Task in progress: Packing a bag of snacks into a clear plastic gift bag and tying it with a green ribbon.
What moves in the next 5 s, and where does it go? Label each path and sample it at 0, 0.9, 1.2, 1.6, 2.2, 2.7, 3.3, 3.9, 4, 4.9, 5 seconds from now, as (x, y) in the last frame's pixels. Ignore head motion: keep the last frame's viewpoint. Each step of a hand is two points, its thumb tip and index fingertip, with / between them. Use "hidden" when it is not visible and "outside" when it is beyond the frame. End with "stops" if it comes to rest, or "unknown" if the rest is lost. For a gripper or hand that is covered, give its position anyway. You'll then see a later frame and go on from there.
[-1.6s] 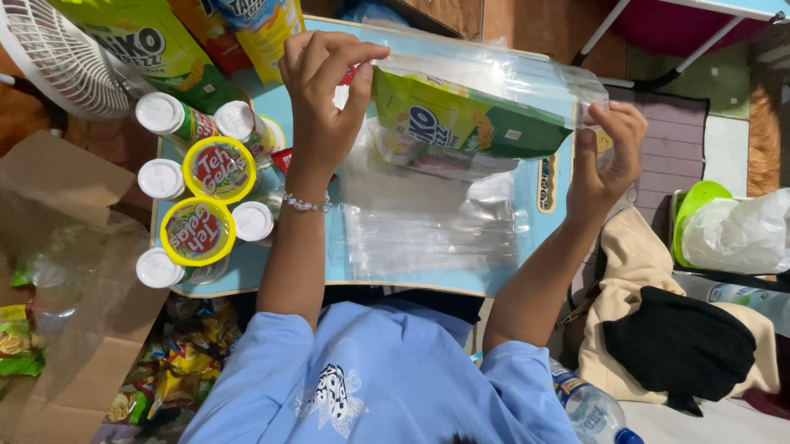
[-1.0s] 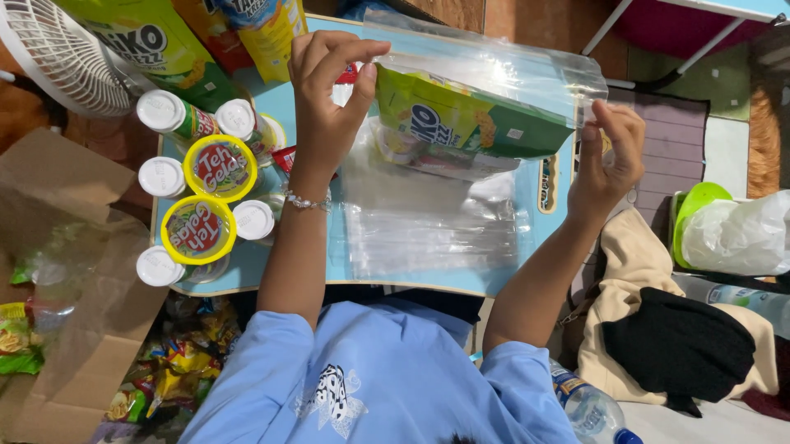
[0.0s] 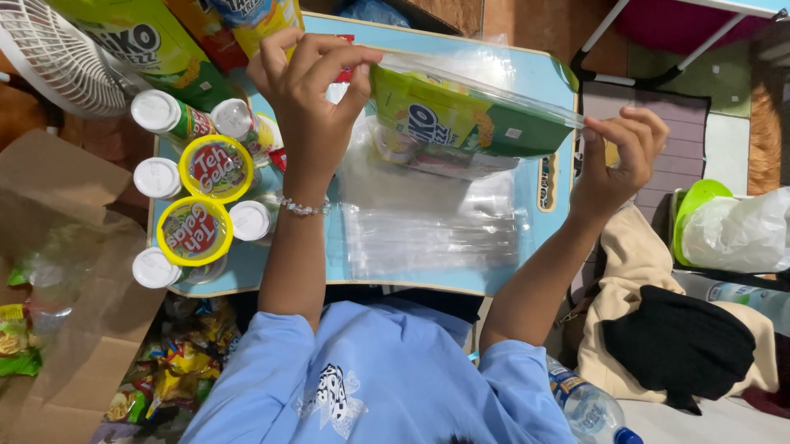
left hand: (360, 64)/(380, 59) (365, 55)/(379, 35) (359, 60)/(384, 55) (373, 66)/(382, 69) (369, 65)/(384, 64) (386, 70)/(386, 61) (388, 76)/(383, 72) (386, 78)/(382, 76) (385, 76)/(384, 74) (383, 72)/(377, 74) (382, 70)/(374, 72)
right hand: (589, 123)/(588, 122) (591, 119)/(587, 123) (589, 119)/(586, 116) (593, 120)/(585, 123) (590, 118)/(574, 126) (573, 122)/(580, 115) (575, 129)/(574, 128) (583, 127)/(584, 130) (584, 128)/(584, 130) (583, 124)/(590, 118) (583, 122)/(585, 128)

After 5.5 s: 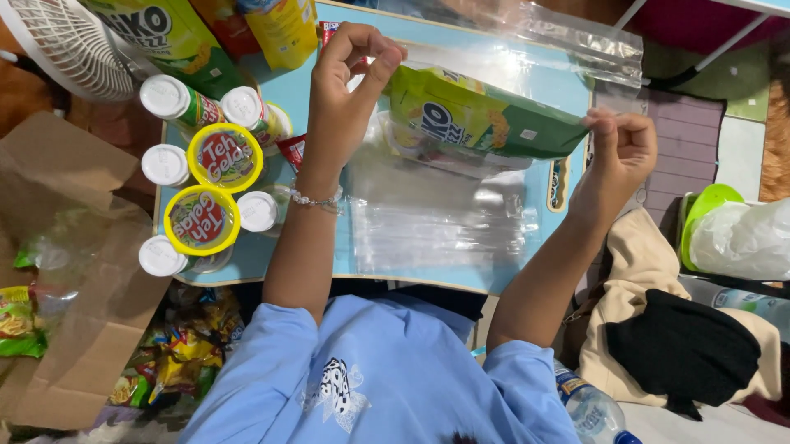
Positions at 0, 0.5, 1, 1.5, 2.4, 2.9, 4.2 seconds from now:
left hand: (397, 53)/(387, 56) (394, 47)/(372, 52) (402, 61)/(409, 56) (402, 70)/(409, 68) (400, 70)/(395, 68) (375, 68)/(376, 76) (382, 71)/(368, 63)
right hand: (606, 114)/(611, 121) (602, 116)/(632, 132) (599, 124)/(596, 114) (588, 135)/(591, 119) (590, 133)/(594, 134) (591, 134)/(593, 135) (601, 122)/(603, 123)

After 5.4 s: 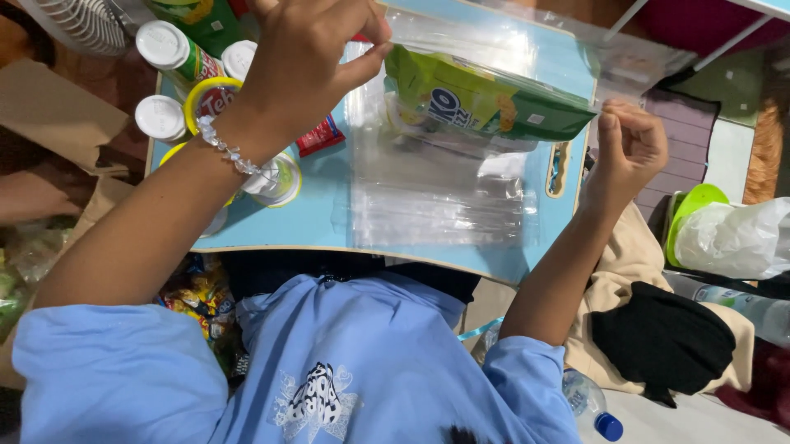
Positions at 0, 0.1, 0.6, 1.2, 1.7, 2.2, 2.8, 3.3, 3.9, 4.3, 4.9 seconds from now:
left hand: (380, 35)/(369, 45) (379, 36)/(370, 47) (378, 36)/(370, 31) (396, 37)/(394, 37) (394, 31)/(394, 36) (388, 27)/(365, 33) (389, 21)/(387, 33) (395, 17)/(410, 8) (396, 30)/(400, 17) stops
right hand: (607, 114)/(614, 120) (607, 113)/(614, 119) (604, 114)/(628, 100) (614, 118)/(619, 118) (611, 116)/(621, 119) (611, 112)/(635, 131) (615, 111)/(626, 109) (607, 109)/(615, 102) (607, 103)/(612, 105) (600, 116)/(612, 104) (605, 113)/(621, 108)

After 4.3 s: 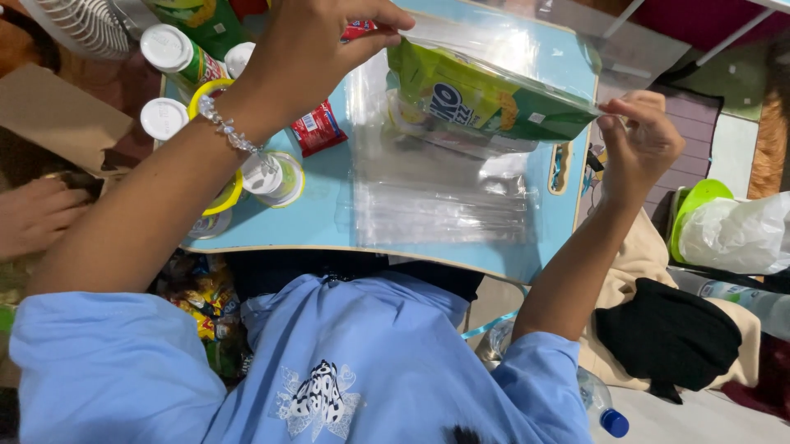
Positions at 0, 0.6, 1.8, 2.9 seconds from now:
right hand: (601, 115)/(613, 103) (605, 112)/(621, 107) (609, 121)/(624, 115) (616, 117)/(604, 113)

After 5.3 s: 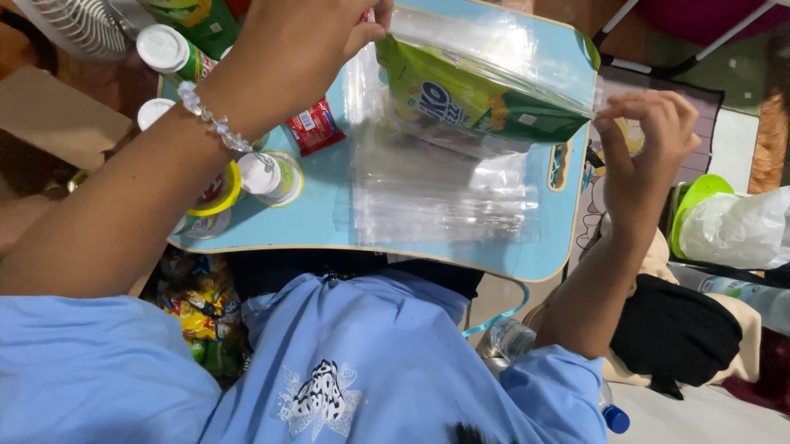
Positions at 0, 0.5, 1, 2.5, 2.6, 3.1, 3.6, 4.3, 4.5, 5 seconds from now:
left hand: (379, 32)/(371, 28) (379, 29)/(369, 27) (384, 37)/(371, 29) (375, 39)/(370, 42) (372, 39)/(372, 38) (365, 30)/(366, 29) (371, 30)/(359, 20) (372, 24)/(386, 32) (377, 28)/(397, 15) (375, 27)/(392, 15)

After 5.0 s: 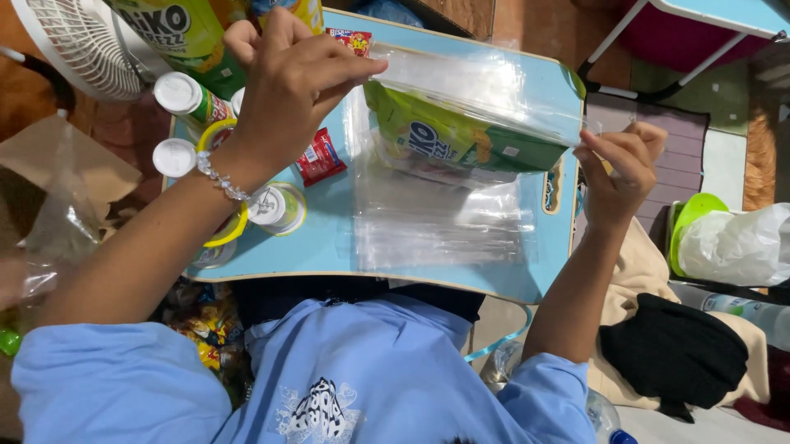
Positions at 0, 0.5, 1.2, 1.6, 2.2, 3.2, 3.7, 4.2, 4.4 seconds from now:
left hand: (370, 72)/(385, 62) (364, 60)/(380, 66) (333, 48)/(358, 79) (348, 68)/(361, 92) (361, 82)/(360, 80) (365, 88)/(355, 82) (366, 84)/(359, 77) (352, 83)/(351, 87) (352, 78)/(344, 97)
right hand: (577, 143)/(584, 134) (583, 137)/(583, 139) (583, 140)/(580, 152) (579, 145)/(585, 152) (562, 149)/(583, 152) (569, 158)/(578, 155) (573, 156)/(575, 150) (571, 157)/(582, 159) (571, 155)/(577, 163)

